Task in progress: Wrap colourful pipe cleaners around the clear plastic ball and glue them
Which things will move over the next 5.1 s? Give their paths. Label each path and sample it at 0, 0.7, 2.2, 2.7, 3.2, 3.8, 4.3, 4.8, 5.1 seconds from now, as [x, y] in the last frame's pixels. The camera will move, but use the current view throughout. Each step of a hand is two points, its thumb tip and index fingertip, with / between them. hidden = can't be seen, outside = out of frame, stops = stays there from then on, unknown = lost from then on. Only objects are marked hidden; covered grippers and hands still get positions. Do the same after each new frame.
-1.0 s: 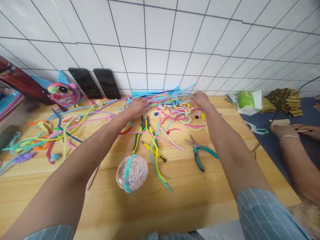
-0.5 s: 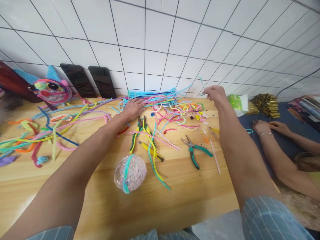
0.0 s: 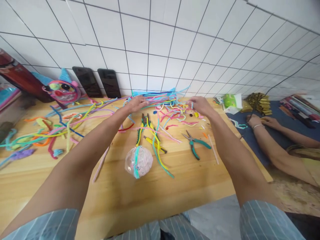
clear plastic ball wrapped with pink and teal pipe cleaners: [138, 162] [138, 162] [137, 159] [138, 158] [138, 156] [146, 157] stops
yellow hot glue gun: [218, 130] [218, 130] [218, 130] [223, 131] [223, 134] [177, 160] [171, 171] [171, 169] [167, 174]
short light blue pipe cleaner piece: [192, 105] hidden [234, 137] hidden hidden hidden hidden hidden hidden
right hand: [187, 103]/[189, 106] [173, 139]/[171, 137] [240, 135]/[238, 127] [216, 131]/[222, 135] [208, 131]/[213, 134] [176, 154]/[169, 149] [179, 165]/[167, 153] [179, 158]/[167, 153] [175, 167]/[165, 156]

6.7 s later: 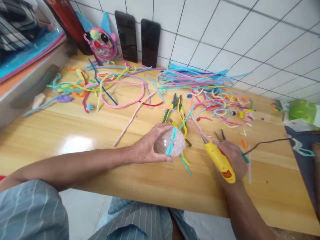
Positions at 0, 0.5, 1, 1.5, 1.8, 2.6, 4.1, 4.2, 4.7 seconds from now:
yellow hot glue gun: [219, 161] [212, 154] [206, 148] [206, 154] [204, 157] [204, 159] [206, 161] stops
left hand: [169, 164]/[174, 127] [169, 162]/[172, 125] [168, 157]/[172, 127] [175, 156]/[178, 126] [173, 159]/[178, 126] stops

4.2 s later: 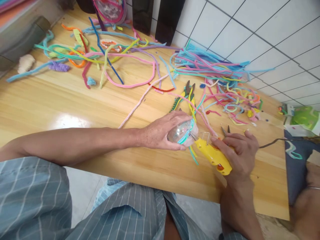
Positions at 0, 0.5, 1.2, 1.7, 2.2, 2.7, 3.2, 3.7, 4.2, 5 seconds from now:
right hand: [216, 142]/[210, 138] [216, 143]/[210, 139] [213, 149]/[210, 141] [214, 147]/[209, 141] [213, 148]/[208, 141] [213, 149]/[208, 142] [213, 149]/[207, 142] [213, 149]/[207, 144] [213, 151]/[208, 142] [214, 148]/[208, 141]

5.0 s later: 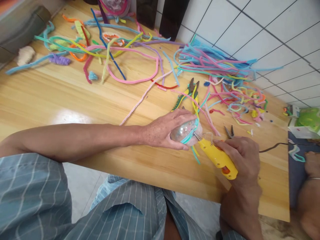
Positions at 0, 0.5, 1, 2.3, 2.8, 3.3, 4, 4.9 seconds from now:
yellow hot glue gun: [218, 158] [220, 160] [295, 154] [247, 148] [243, 147] [240, 146] hidden [242, 144]
left hand: [184, 151]/[200, 118] [183, 151]/[200, 119] [185, 147]/[195, 113] [186, 148]/[195, 115] stops
right hand: [218, 147]/[212, 141] [220, 152]/[211, 144] [251, 153]/[244, 141] [230, 154]/[233, 149] [225, 154]/[231, 150] [222, 154]/[232, 152] unknown

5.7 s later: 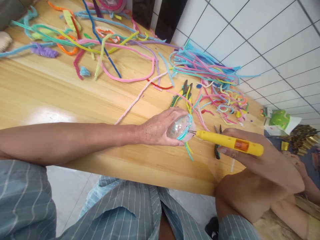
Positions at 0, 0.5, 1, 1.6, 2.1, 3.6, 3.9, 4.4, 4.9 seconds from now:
yellow hot glue gun: [230, 142] [230, 142] [230, 142] [220, 148] [219, 147] [219, 149] [222, 148] [218, 150] [214, 148]
right hand: [216, 148]/[224, 147] [216, 148]/[223, 146] [217, 148]/[221, 145] [211, 146]/[208, 143] [210, 145]/[208, 143] [210, 146]/[206, 145] [210, 146]/[208, 145] [210, 148]/[207, 147] [213, 143]/[204, 140]

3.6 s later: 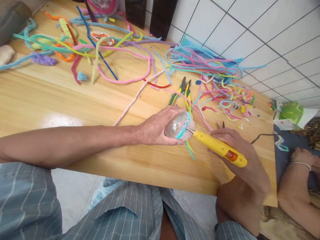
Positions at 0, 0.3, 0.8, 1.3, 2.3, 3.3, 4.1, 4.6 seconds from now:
yellow hot glue gun: [220, 147] [223, 146] [220, 148] [215, 146] [212, 152] [212, 151] [213, 151] [216, 150]

